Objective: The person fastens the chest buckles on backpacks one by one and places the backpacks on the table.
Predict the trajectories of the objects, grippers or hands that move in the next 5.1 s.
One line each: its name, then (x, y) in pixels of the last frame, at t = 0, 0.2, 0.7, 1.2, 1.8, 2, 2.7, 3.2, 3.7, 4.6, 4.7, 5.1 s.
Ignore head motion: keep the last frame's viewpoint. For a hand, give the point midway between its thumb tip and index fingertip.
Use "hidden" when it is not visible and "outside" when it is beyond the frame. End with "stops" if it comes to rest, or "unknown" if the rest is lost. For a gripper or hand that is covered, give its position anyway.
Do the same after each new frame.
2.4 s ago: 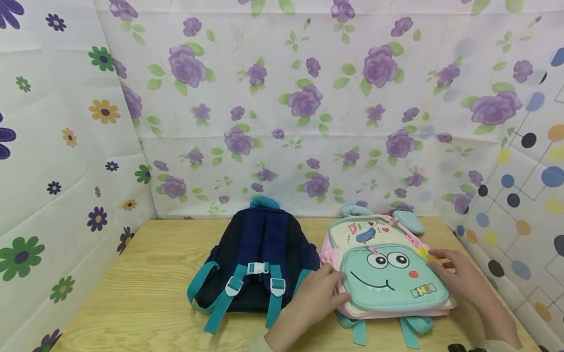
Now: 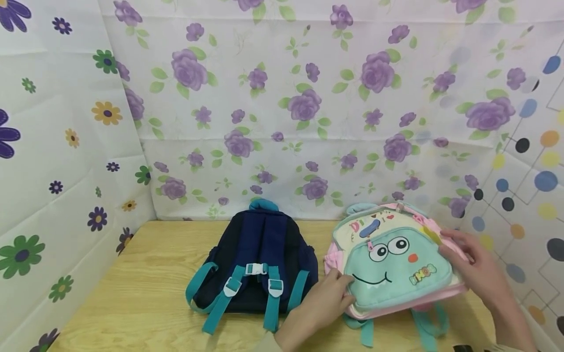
pink and mint cartoon backpack: (394, 261) (395, 256) (401, 253) (416, 248) (427, 245) (427, 244) (417, 243) (407, 242) (397, 242) (367, 249) (364, 249) (361, 252)
left hand: (350, 286) (352, 284) (364, 278) (378, 277) (403, 283) (402, 284) (377, 267) (363, 276) (363, 276) (344, 250) (341, 249) (329, 239)
right hand: (433, 237) (437, 232) (442, 230) (454, 226) (448, 229) (443, 228) (428, 228) (418, 229) (405, 232) (366, 250) (362, 252) (347, 259)

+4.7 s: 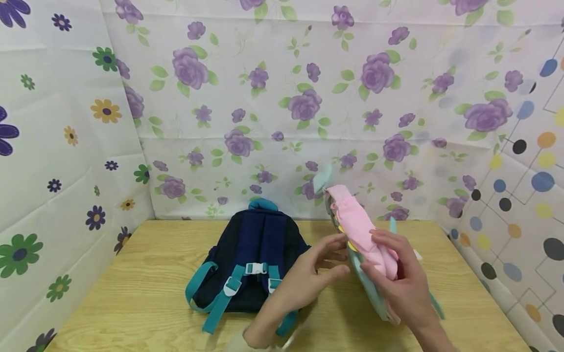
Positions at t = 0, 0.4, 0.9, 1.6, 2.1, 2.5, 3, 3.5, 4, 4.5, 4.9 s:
pink and mint cartoon backpack: (365, 248) (362, 251) (366, 256) (370, 259) (367, 263) (371, 265) (377, 268) stops
left hand: (342, 248) (330, 238) (327, 239) (317, 242) (312, 249) (315, 257) (318, 262) (326, 259) (361, 261) (379, 261) (379, 265)
right hand: (362, 251) (348, 258) (336, 269) (334, 274) (369, 258) (385, 252) (392, 251) (393, 254) (395, 257) stops

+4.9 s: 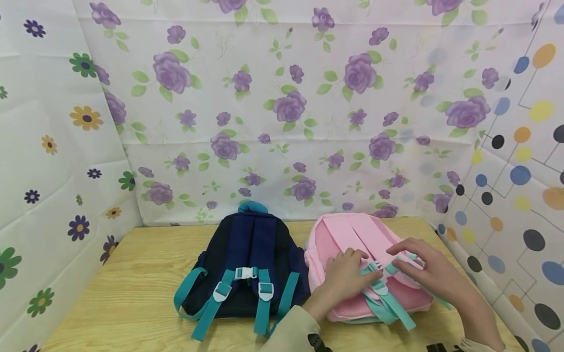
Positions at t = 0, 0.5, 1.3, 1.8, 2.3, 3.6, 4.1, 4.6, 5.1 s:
left hand: (368, 263) (367, 263) (360, 262) (346, 260) (338, 262) (338, 263) (342, 262) stops
right hand: (384, 256) (382, 260) (378, 269) (376, 274) (375, 274) (370, 260) (362, 261) (358, 263) (357, 263)

